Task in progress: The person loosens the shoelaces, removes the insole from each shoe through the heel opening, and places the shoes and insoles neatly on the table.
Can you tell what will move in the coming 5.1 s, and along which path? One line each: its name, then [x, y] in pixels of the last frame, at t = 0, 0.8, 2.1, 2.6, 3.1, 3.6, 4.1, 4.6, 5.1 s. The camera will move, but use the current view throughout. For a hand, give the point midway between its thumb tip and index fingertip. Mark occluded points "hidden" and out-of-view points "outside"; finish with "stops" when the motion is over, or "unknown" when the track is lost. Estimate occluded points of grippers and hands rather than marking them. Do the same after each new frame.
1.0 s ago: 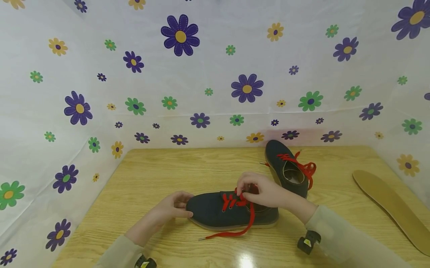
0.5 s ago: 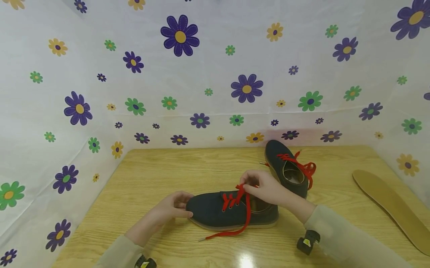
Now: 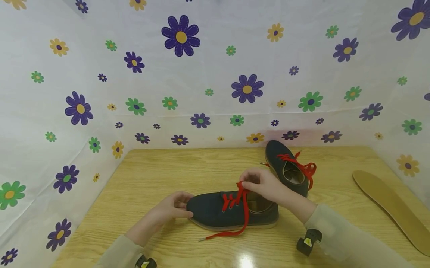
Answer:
right hand: [232, 183] [235, 176] [240, 172] [234, 185] [236, 177] [245, 164] [239, 179] [237, 192] [239, 178]

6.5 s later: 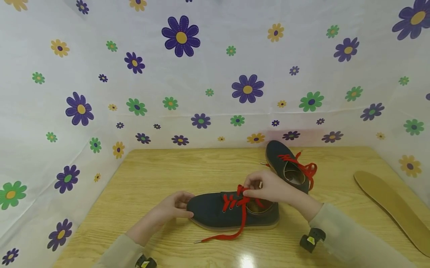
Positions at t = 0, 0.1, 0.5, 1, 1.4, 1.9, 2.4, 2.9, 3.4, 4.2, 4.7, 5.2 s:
red shoelace: [243, 201] [243, 200] [245, 193] [247, 187] [246, 187] [243, 196] [240, 199] [241, 199] [243, 193] [250, 182] [255, 177] [255, 177]
right hand: [237, 189] [236, 187] [241, 169] [251, 156] [252, 157] [241, 170] [233, 187] [236, 189] [241, 169] [260, 145] [270, 135] [267, 135]

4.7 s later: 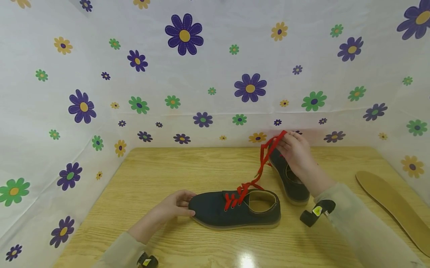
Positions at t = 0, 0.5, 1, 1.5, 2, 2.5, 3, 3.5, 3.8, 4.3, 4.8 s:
red shoelace: [257, 176] [257, 176] [255, 184] stops
right hand: [272, 135] [269, 134] [258, 147] [260, 150] [255, 163] [249, 183] [247, 193] [248, 196] [247, 199] [248, 203] [248, 205]

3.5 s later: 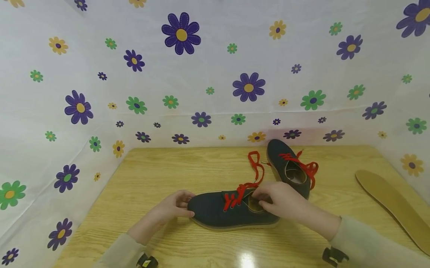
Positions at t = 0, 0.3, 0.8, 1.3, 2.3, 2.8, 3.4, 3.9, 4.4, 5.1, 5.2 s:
right hand: [247, 196] [246, 199] [247, 203] [247, 205] [241, 197] [241, 188] [247, 189] [252, 189] [257, 190] [262, 196] [262, 197]

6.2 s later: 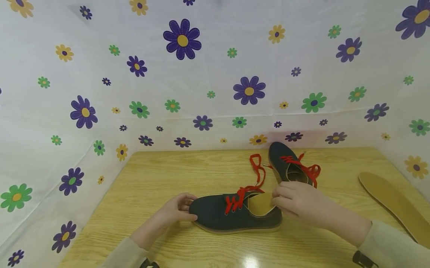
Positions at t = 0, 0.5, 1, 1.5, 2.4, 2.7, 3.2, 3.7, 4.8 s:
tan insole: [259, 205] [260, 204] [262, 203] [263, 202] [268, 201] [271, 200] [275, 199] [281, 197] [305, 190]
right hand: [262, 199] [266, 198] [274, 194] [279, 193] [294, 190] [298, 190] [304, 188] [312, 186] [338, 179]

